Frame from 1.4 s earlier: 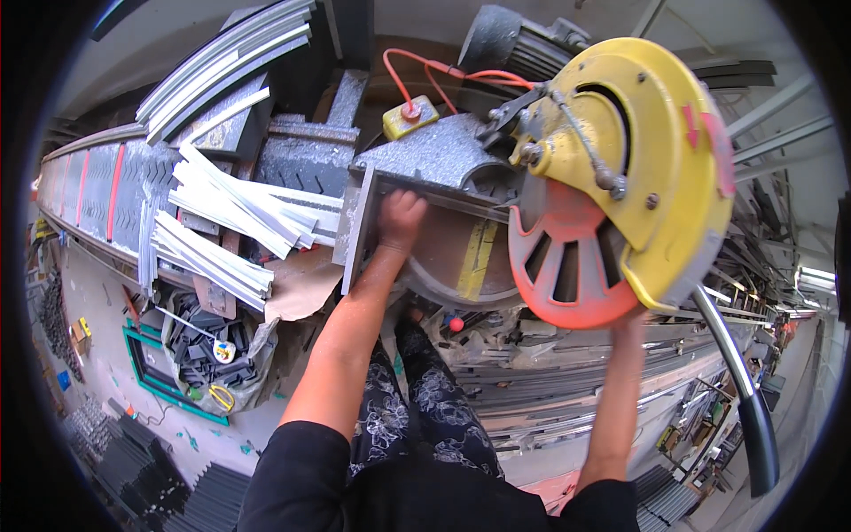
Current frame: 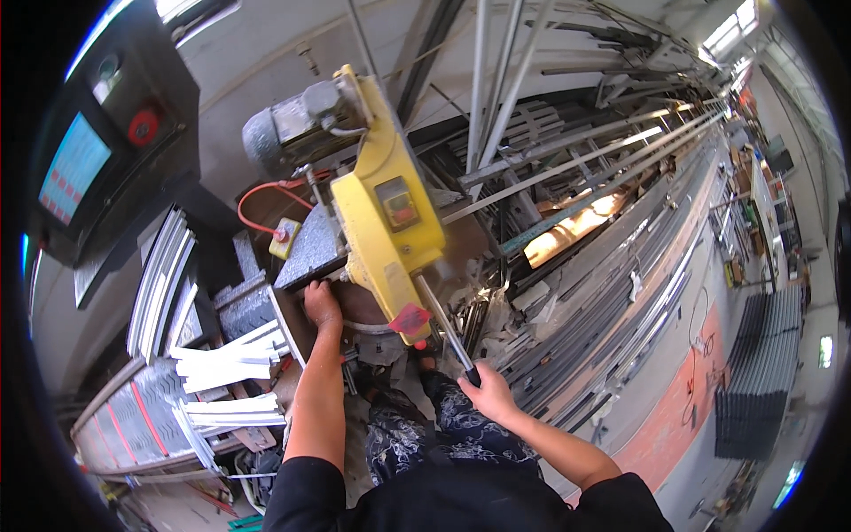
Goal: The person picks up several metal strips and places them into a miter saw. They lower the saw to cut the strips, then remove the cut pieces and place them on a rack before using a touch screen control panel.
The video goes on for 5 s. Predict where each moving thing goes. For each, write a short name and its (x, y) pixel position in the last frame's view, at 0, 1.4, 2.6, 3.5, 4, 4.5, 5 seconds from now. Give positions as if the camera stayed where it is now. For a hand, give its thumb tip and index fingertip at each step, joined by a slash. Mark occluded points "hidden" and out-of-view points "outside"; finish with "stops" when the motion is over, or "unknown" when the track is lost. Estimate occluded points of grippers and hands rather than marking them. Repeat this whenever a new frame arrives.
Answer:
yellow miter saw head with lever: (388, 226) (373, 228) (269, 233) (299, 216) (370, 172) stops
silver metal strip: hidden hidden (376, 363) (172, 431) (175, 418) hidden hidden
silver metal strip: hidden hidden hidden hidden hidden (351, 327) (366, 308)
left hand: (326, 287)/(325, 288) (324, 288)/(323, 289) (387, 362)/(384, 357) (198, 437)/(186, 438) (361, 364)/(349, 352) (373, 324)/(365, 314) (353, 311)/(352, 304)
right hand: (459, 380)/(470, 377) (454, 378)/(465, 372) (420, 291)/(415, 230) (550, 95)/(513, 119) (482, 225)/(486, 202) (437, 253)/(437, 237) (420, 267)/(421, 254)

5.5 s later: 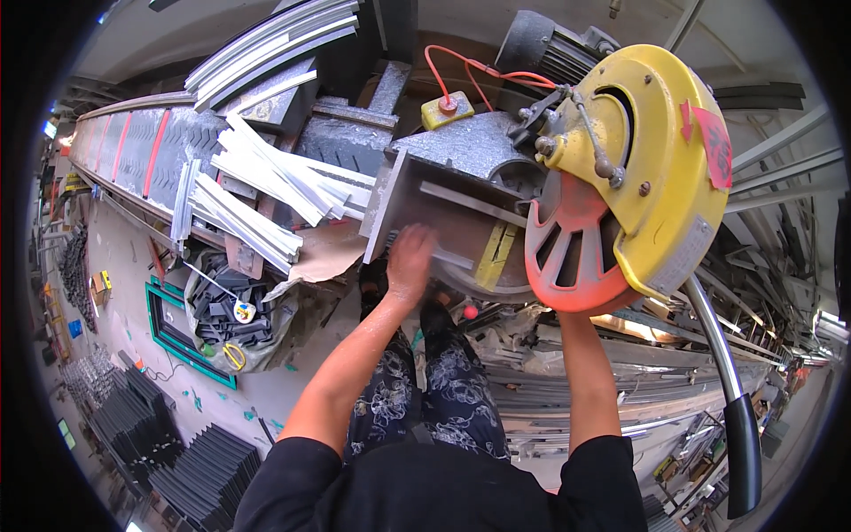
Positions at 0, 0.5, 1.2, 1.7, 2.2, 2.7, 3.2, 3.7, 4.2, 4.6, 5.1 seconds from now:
yellow miter saw head with lever: (636, 173) (636, 173) (636, 173) (556, 222) (531, 193) (525, 181) (565, 193) (625, 170) (629, 177) stops
silver metal strip: (475, 205) (475, 198) (477, 195) (471, 192) (470, 196) (468, 199) (466, 202) (451, 250) stops
left hand: (426, 249)/(432, 233) (453, 200)/(455, 196) (454, 191)/(453, 193) (452, 188)/(451, 190) (448, 184)/(445, 184) (444, 180)/(440, 180) (444, 197)/(440, 199) (434, 249)/(438, 240) (525, 236)/(527, 224) (462, 205)/(462, 204) (443, 191)/(445, 189)
right hand: (544, 240)/(549, 232) (531, 230)/(536, 225) outside/(728, 416) (495, 410)/(518, 399) (484, 381)/(494, 389) (482, 376)/(492, 380) (519, 430)/(548, 415) (718, 443)/(746, 392) (695, 484)/(750, 396) (684, 502)/(742, 411) (719, 492)/(737, 417)

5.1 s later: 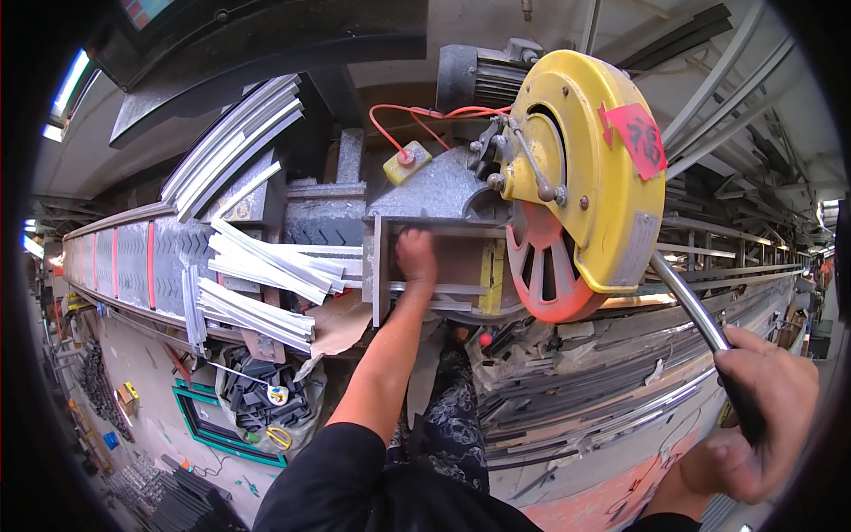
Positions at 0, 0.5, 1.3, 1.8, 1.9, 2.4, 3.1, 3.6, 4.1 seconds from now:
yellow miter saw head with lever: (582, 180) (583, 188) (540, 237) (524, 223) (519, 216) (517, 218) (608, 221) (558, 190) (559, 177)
silver metal strip: (452, 231) (452, 230) (449, 229) hidden hidden hidden (446, 288) (456, 288) (473, 346)
left hand: (426, 237)/(427, 235) (431, 236)/(431, 234) (424, 235)/(425, 235) (414, 230)/(414, 232) (414, 231)/(416, 232) (419, 228)/(418, 231) (426, 290)/(425, 285) (441, 285)/(442, 279) (465, 360)/(465, 351)
right hand: (721, 444)/(732, 368) (710, 440)/(735, 370) (530, 416)/(541, 408) (513, 396)/(524, 400) (511, 394)/(522, 399) (512, 393)/(524, 385) (667, 420)/(701, 388) (724, 373)/(740, 341) (757, 323)/(751, 318)

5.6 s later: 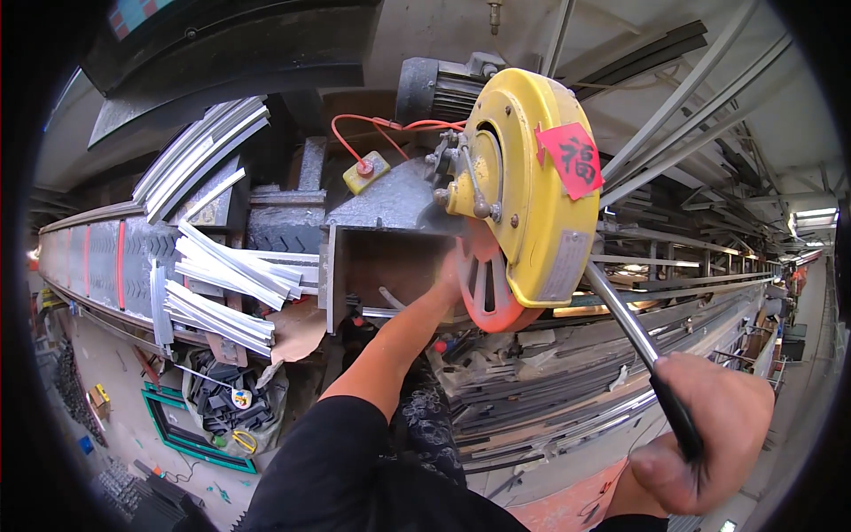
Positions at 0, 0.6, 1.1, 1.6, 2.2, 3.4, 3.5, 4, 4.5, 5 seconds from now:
yellow miter saw head with lever: (525, 193) (503, 195) (506, 197) (502, 234) (499, 252) (487, 246) (487, 247) (483, 247) (499, 248) (511, 235)
silver metal strip: hidden (414, 245) (409, 239) (410, 239) (405, 240) (408, 239) (408, 240) (404, 239) (402, 265) (399, 293)
left hand: (467, 242)/(476, 240) (394, 252)/(395, 249) (391, 244)/(393, 242) (391, 243)/(394, 243) (390, 243)/(390, 242) (389, 241)/(389, 243) (387, 242)/(389, 243) (387, 242)/(388, 244) (380, 270)/(379, 269) (429, 286)/(431, 281)
right hand: (644, 449)/(681, 364) (649, 445)/(681, 376) (660, 427)/(688, 374) (549, 456)/(581, 421) (499, 435)/(522, 413) (473, 403)/(480, 408) (472, 404)/(478, 409) (469, 401)/(476, 404) (505, 440)/(531, 418) (592, 453)/(639, 396)

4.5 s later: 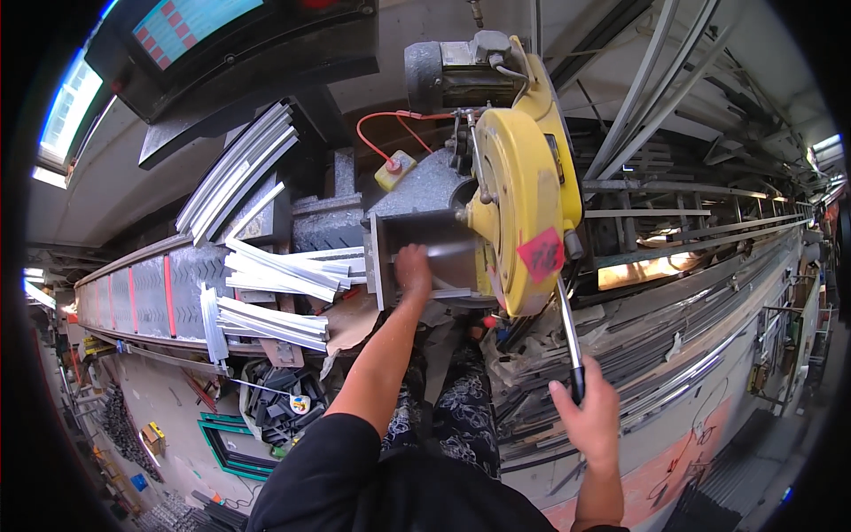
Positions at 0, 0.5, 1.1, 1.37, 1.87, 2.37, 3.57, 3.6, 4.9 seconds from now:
yellow miter saw head with lever: (521, 202) (512, 158) (509, 132) (502, 126) (514, 128) (512, 132) (505, 209) (506, 206) (534, 190)
silver metal strip: (441, 249) (444, 275) stops
silver metal strip: hidden hidden (461, 227) (459, 232) (448, 227) (444, 227) hidden hidden (450, 254)
left hand: (422, 256)/(421, 256) (470, 263)/(471, 259) (445, 236)/(445, 238) (462, 246)/(462, 238) (427, 237)/(430, 230) (423, 237)/(426, 230) (413, 230)/(414, 231) (413, 230)/(414, 231) (422, 247)/(422, 248)
right hand: (558, 387)/(581, 363) (630, 333)/(665, 280) (649, 292)/(673, 259) (683, 259)/(689, 236) (692, 278)/(695, 243) (693, 282)/(693, 253) (524, 372)/(536, 369) (523, 372)/(535, 369) (568, 380)/(605, 341)

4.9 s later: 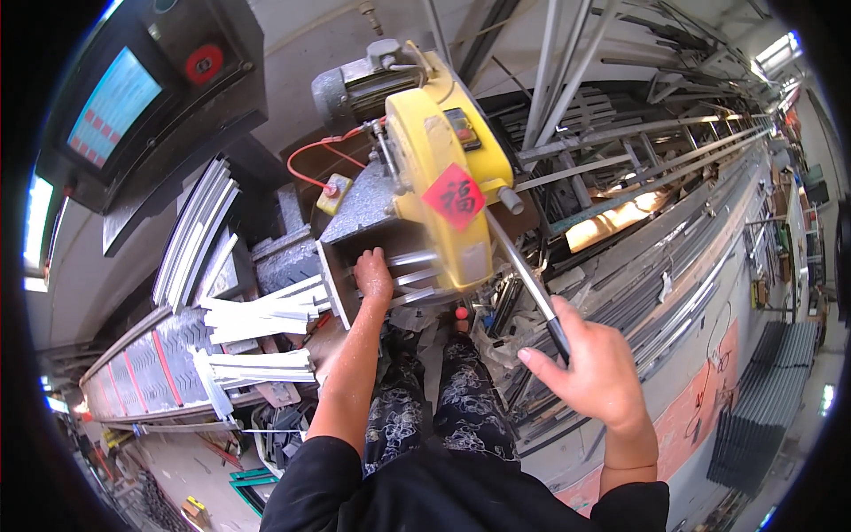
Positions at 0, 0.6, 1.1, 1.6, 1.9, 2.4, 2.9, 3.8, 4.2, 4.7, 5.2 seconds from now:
yellow miter saw head with lever: (445, 180) (427, 189) (429, 181) (426, 181) (428, 180) (435, 168) (444, 146) (376, 129) (388, 113) (378, 123) (379, 125)
silver metal strip: (407, 259) (408, 280) (421, 280) (446, 333) (430, 333) (278, 372) (202, 374) hidden hidden hidden hidden
silver metal strip: hidden hidden hidden hidden hidden hidden hidden hidden (416, 230) (400, 232) (398, 232)
left hand: (379, 260)/(379, 260) (401, 284)/(402, 278) (430, 283)/(431, 278) (447, 331)/(449, 322) (428, 332)/(428, 324) (266, 364)/(274, 356) (205, 381)/(200, 379) (465, 224)/(460, 216) (409, 245)/(409, 241) (392, 245)/(392, 243) (387, 245)/(388, 241)
right hand: (529, 355)/(561, 307) (533, 350)/(556, 295) (554, 333)/(571, 292) (559, 323)/(572, 278) (566, 314)/(575, 275) (603, 265)/(603, 246) (647, 155)/(646, 174) (565, 213)/(564, 154) (587, 270)/(556, 181) (574, 249)/(550, 175) (569, 255)/(559, 175)

